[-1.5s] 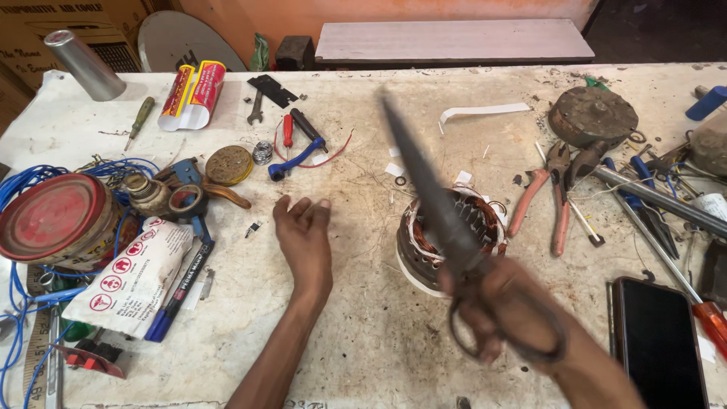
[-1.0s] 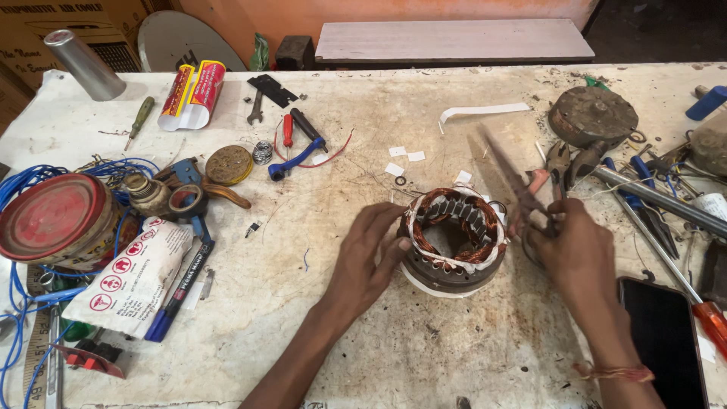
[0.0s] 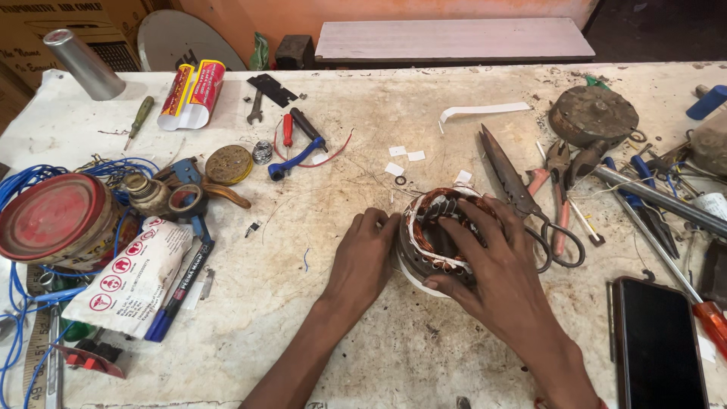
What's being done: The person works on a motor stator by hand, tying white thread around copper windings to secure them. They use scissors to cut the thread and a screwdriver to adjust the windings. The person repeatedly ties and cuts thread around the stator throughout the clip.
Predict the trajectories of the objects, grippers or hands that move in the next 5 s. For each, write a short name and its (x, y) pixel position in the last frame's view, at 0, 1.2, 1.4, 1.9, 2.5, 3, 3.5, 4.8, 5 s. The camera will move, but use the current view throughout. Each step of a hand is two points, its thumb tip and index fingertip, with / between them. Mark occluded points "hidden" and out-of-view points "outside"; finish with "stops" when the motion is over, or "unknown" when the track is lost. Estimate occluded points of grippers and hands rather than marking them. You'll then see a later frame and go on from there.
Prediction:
short piece of white thread: hidden hidden hidden (383, 172) (351, 166) (346, 167) (384, 162) (414, 179) (415, 180)
left hand: (385, 248)/(397, 212) (401, 198)/(401, 191) (378, 169)/(379, 174) (372, 151)/(387, 150) (333, 141)/(345, 144) (334, 144)/(348, 139) (386, 159)/(381, 153) (413, 178)/(418, 177) (415, 178)/(420, 175)
right hand: (427, 283)/(448, 221) (473, 263)/(511, 217) (490, 249)/(514, 208) (413, 189)/(420, 148) (402, 202)/(403, 177) (378, 213)/(380, 202) (415, 159)/(416, 156) (428, 172)/(428, 164) (427, 174)/(430, 168)

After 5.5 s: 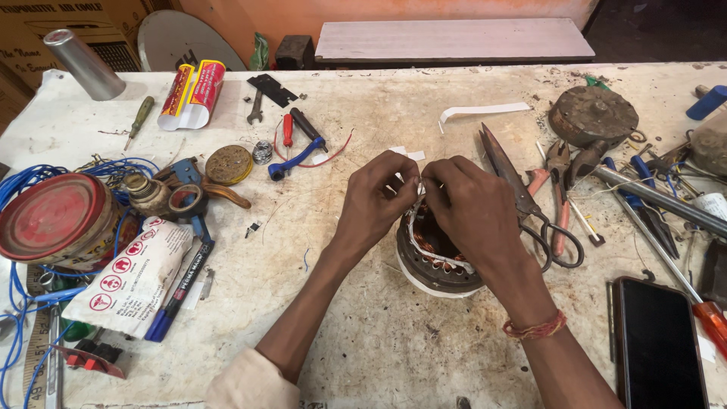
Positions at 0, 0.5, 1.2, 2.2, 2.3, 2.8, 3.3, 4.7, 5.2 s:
left hand: (414, 182)/(412, 176) (416, 179)/(417, 180) (406, 166)/(410, 172) (416, 173)/(419, 175) (416, 174)/(420, 176) (412, 170)/(416, 175) (404, 168)/(407, 175) (378, 156)/(386, 157) (388, 167)/(391, 151)
right hand: (425, 181)/(430, 176) (423, 182)/(430, 176) (428, 181)/(433, 176) (428, 180)/(433, 170) (427, 180)/(434, 173) (425, 187)/(429, 177) (424, 192)/(429, 186) (416, 201)/(419, 197) (428, 188)/(430, 181)

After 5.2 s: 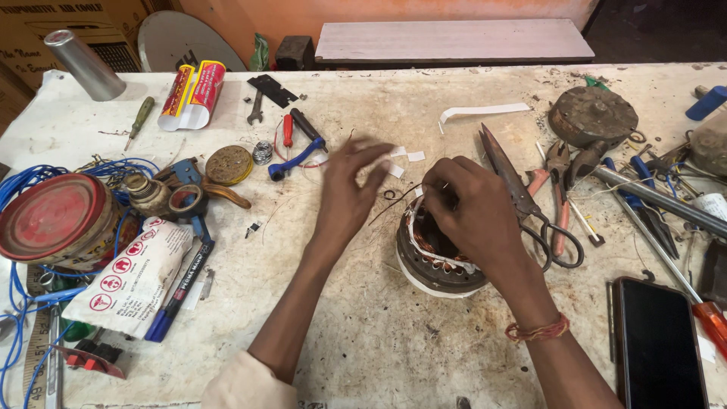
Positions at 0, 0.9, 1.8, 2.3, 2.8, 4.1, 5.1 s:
large iron scissors: (523, 201) (523, 201) (523, 201) (523, 201) (523, 201) (515, 184) (519, 196)
copper wire lacing needle: (394, 203) (396, 197) (429, 180) (436, 176) (437, 172) hidden (374, 183)
left hand: (388, 168)/(391, 152) (368, 156)/(368, 182) (421, 187)/(426, 174) (428, 186)/(432, 184) (411, 189)/(416, 199) (430, 186)/(432, 173) (444, 209)/(453, 180)
right hand: (428, 189)/(431, 182) (438, 178)/(441, 172) (439, 172)/(438, 173) (446, 169)/(443, 169) (463, 157)/(460, 163) (513, 193)/(507, 196) unknown

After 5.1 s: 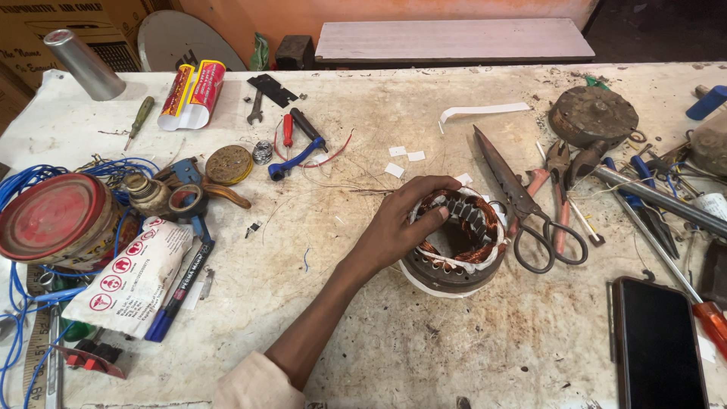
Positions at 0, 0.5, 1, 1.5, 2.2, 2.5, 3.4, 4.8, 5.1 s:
spool of white thread: hidden hidden (635, 172) (463, 136) (497, 140) (503, 137) (466, 137) (447, 143) (434, 152)
long strand of white thread: hidden hidden hidden (452, 207) (233, 115) (369, 156) (380, 159) (329, 162) (318, 162)
left hand: (445, 214)/(454, 184) (447, 213)/(453, 185) (467, 202)/(457, 151) (430, 168)/(432, 159) (199, 115)/(200, 113) (278, 129)/(264, 137) (370, 120)/(373, 125) (428, 175)/(432, 140) (395, 157)/(410, 153)

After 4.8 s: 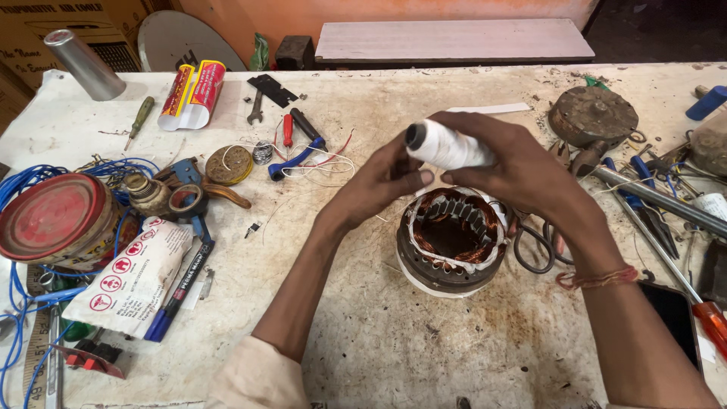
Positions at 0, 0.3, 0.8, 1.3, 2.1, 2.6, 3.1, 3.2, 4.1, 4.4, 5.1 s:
large iron scissors: (525, 227) (525, 227) (525, 227) (525, 227) (525, 227) (525, 227) (525, 227) (525, 227) (525, 227) (525, 227) (508, 190)
spool of white thread: (449, 147) (435, 156) (516, 146) (455, 135) (482, 127) (413, 91) (542, 33) (563, 38) (447, 100) (519, 89) (517, 115)
long strand of white thread: (329, 166) (318, 166) (329, 176) (318, 170) (346, 177) (362, 178) (305, 123) (311, 161) (343, 127) (321, 114) (355, 127)
left hand: (429, 179)/(433, 143) (396, 161)/(411, 157) (256, 128)/(265, 133) (401, 149)/(432, 138) (292, 119)/(267, 94) (377, 130)/(379, 108) (208, 143)/(189, 114) (213, 148)/(195, 114) (346, 128)/(348, 137) (308, 112)/(310, 122) (350, 126)/(356, 129)
right hand: (443, 184)/(429, 122) (430, 192)/(412, 131) (506, 180)/(503, 126) (451, 175)/(441, 112) (470, 168)/(470, 111) (405, 138)/(406, 66) (525, 59)/(555, 9) (537, 49)/(568, 6) (444, 124)/(456, 65) (511, 105)/(536, 57) (554, 235)/(560, 221)

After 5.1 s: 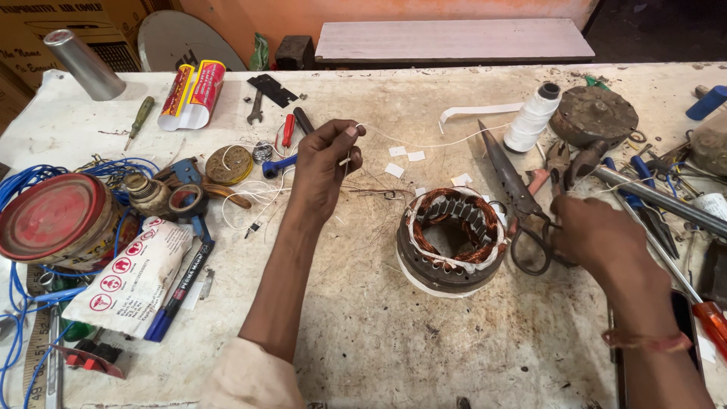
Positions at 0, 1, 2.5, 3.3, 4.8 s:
large iron scissors: (521, 201) (539, 201) (452, 219) (443, 192) (460, 159)
long strand of white thread: (358, 131) (347, 134) (363, 127) (374, 118) (298, 194)
left hand: (353, 129)/(359, 132) (338, 129)/(343, 134) (350, 125)/(362, 119) (376, 137)/(370, 113) (386, 147)/(384, 116)
right hand: (559, 240)/(565, 225) (542, 228)/(548, 207) (515, 250)/(472, 246) (497, 205)/(445, 224) (539, 163)/(451, 192)

